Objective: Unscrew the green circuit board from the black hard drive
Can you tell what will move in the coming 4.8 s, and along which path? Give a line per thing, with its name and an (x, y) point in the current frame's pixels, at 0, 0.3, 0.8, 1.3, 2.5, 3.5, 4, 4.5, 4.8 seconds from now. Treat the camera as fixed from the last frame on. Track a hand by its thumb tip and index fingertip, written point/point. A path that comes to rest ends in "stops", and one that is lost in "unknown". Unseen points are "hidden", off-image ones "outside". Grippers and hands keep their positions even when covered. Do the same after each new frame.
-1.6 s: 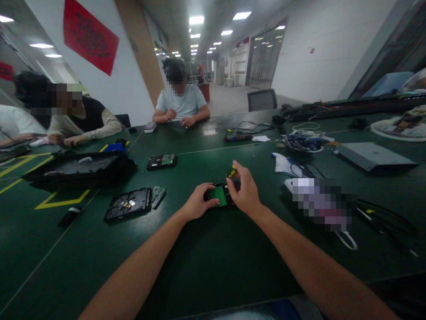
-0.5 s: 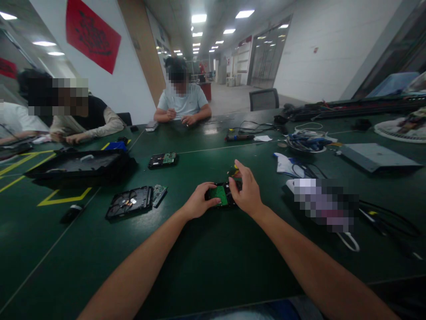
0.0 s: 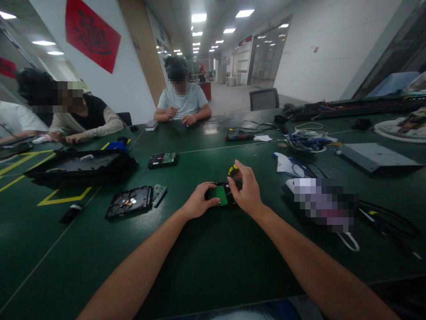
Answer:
yellow and black screwdriver: (232, 173) (232, 173) (233, 174) (232, 173) (231, 173) (233, 174) (247, 168) (268, 189) hidden
left hand: (218, 201)/(217, 188) (218, 200)/(217, 187) (219, 201)/(217, 187) (218, 200)/(217, 187) (219, 201)/(217, 187) (218, 199)/(216, 186) (225, 206)/(218, 184) (228, 210)/(218, 182) (225, 210)/(217, 182)
right hand: (231, 179)/(235, 160) (231, 178)/(235, 161) (230, 179)/(234, 161) (231, 178)/(235, 160) (230, 179)/(232, 162) (231, 179)/(234, 161) (244, 172)/(252, 154) (255, 173)/(256, 172) (254, 179)/(249, 178)

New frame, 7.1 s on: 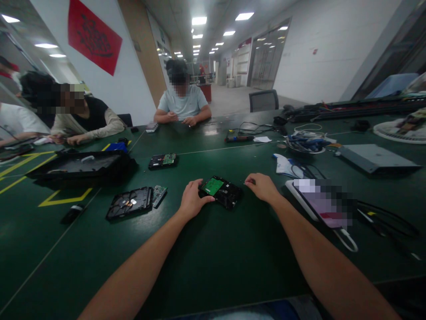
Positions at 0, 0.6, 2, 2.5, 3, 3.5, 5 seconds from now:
black hard drive with green circuit board: (220, 191) (220, 192) (223, 202) stops
yellow and black screwdriver: hidden hidden (263, 203) (254, 202) (251, 198) (248, 196) (247, 199)
left hand: (213, 198)/(203, 180) (215, 199)/(205, 181) (216, 184)/(214, 181) (212, 187)/(213, 182) (212, 188)/(214, 184) (219, 194)/(220, 187) (219, 194)/(221, 188)
right hand: (247, 183)/(246, 184) (249, 181)/(247, 182) (235, 194)/(239, 195) (231, 186)/(235, 189) (230, 187)/(231, 185) (227, 183)/(227, 184) (229, 183)/(229, 184)

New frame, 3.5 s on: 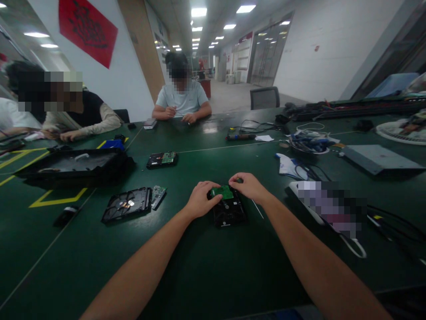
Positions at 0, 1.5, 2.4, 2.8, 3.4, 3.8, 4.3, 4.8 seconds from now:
yellow and black screwdriver: (251, 198) (250, 201) (244, 172) (243, 172) (240, 171) (238, 172) stops
right hand: (229, 184)/(229, 185) (231, 184)/(232, 185) (242, 173)/(242, 158) (242, 174)/(243, 156) (237, 174)/(247, 155) (235, 177)/(243, 157) stops

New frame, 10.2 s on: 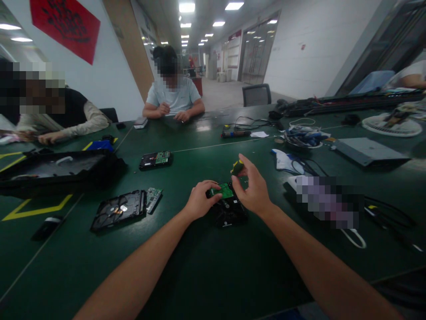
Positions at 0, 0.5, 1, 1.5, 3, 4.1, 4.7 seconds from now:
black hard drive with green circuit board: (228, 204) (229, 205) (228, 204) (228, 204) (224, 197) stops
yellow and black screwdriver: (236, 171) (235, 171) (236, 173) (247, 170) (230, 207) (246, 164) (238, 162)
right hand: (234, 177)/(238, 155) (234, 177)/(238, 155) (232, 177)/(236, 156) (241, 173)/(248, 154) (228, 218)/(226, 210) (239, 148)/(246, 163) (234, 140)/(239, 156)

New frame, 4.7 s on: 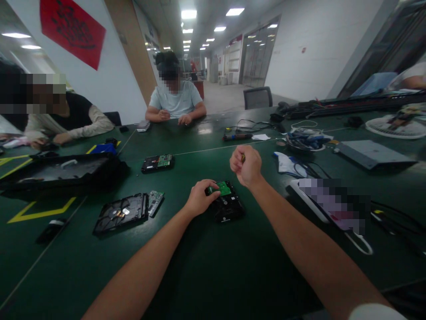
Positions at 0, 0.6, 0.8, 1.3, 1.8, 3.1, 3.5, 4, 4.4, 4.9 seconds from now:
yellow and black screwdriver: (241, 165) (234, 170) stops
right hand: (236, 144)/(241, 159) (229, 151)/(233, 166) (228, 152)/(232, 166) (228, 153)/(232, 167) (228, 153)/(231, 167) (228, 153)/(231, 167) (228, 152)/(230, 167) (231, 150)/(228, 166) (227, 153)/(226, 163) (230, 148)/(228, 161)

